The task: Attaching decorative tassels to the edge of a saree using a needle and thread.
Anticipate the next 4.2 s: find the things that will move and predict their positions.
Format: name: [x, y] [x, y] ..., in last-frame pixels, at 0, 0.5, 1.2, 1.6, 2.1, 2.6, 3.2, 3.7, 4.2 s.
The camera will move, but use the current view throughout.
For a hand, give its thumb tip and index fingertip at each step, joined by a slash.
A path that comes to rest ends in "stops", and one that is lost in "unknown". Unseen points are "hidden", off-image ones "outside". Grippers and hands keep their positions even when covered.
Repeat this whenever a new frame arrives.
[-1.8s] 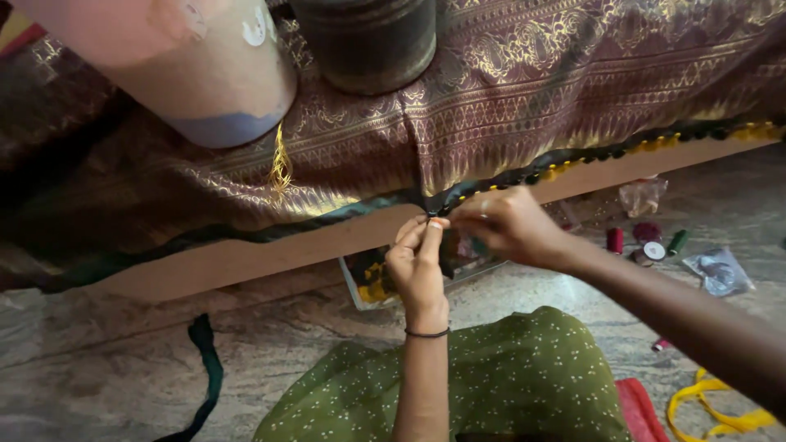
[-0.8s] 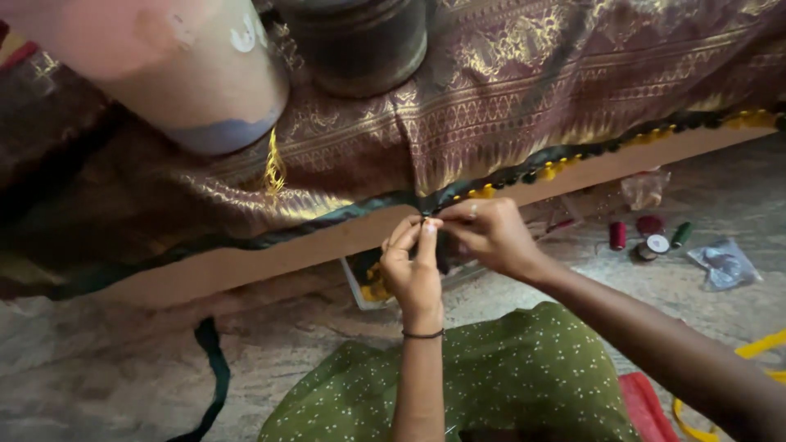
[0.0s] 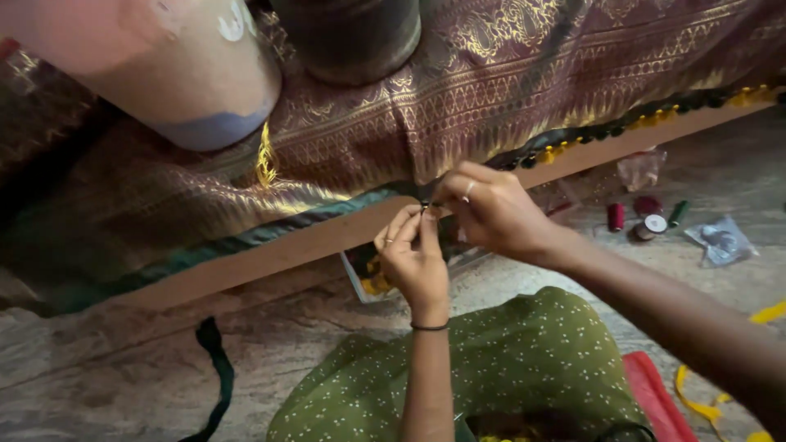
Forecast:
dark green tassel thread bundle: [429, 216] [431, 221] [451, 216] [453, 217] [457, 221] [457, 231] [455, 227] [460, 229] [456, 224]
needle with gold thread: [432, 201] [436, 198] [450, 201] [469, 224] [447, 201] [446, 199] [440, 199] [459, 199] [441, 194]
left hand: [431, 216]/[427, 211] [440, 218]/[430, 215] [447, 212]/[443, 221] [457, 218]/[444, 220] [442, 201]/[440, 197] [447, 206]/[441, 203] [431, 196]/[429, 199] [456, 204]/[455, 200] [441, 200]/[434, 198]
right hand: [441, 207]/[431, 196] [457, 235]/[438, 216] [459, 200]/[457, 201] [461, 197]/[459, 201] [467, 206]/[467, 206] [461, 203]/[458, 196] [470, 203]/[468, 207] [476, 191]/[473, 190] [456, 195]/[450, 186]

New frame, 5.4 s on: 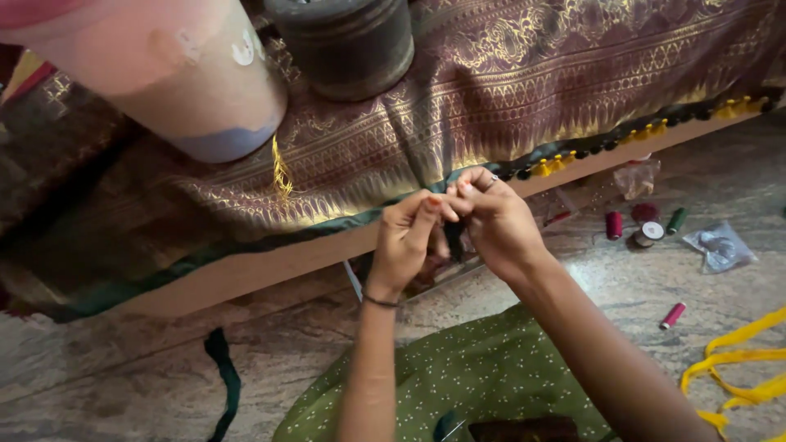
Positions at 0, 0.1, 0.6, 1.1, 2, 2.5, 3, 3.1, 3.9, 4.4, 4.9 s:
large black-handled scissors: outside outside outside outside [588, 292] [576, 281] [581, 277] [582, 274] [598, 203] [580, 187] [568, 192]
dark green tassel thread bundle: [454, 233] [458, 233] [455, 226] [437, 204] [438, 203] [440, 203] [441, 194] [441, 192] [445, 227] [442, 231] [440, 232]
needle with gold thread: hidden hidden [446, 196] [400, 193] [437, 240] [432, 230] [433, 200] hidden hidden hidden hidden
left hand: [433, 198]/[456, 210] [442, 192]/[455, 207] [430, 191]/[450, 209] [452, 199]/[426, 203] [416, 208]/[418, 206] [420, 211]/[421, 212] [423, 206]/[424, 208] [422, 198]/[420, 195] [437, 197]/[449, 199] [434, 204]/[450, 203] [434, 206]/[449, 206]
right hand: [464, 186]/[463, 184] [462, 184]/[462, 184] [472, 193]/[472, 193] outside [601, 343]/[622, 347] [574, 313]/[591, 327] [574, 313]/[592, 327] [582, 312]/[603, 324] [606, 256]/[623, 231] [596, 238]/[614, 212] [581, 238]/[613, 216]

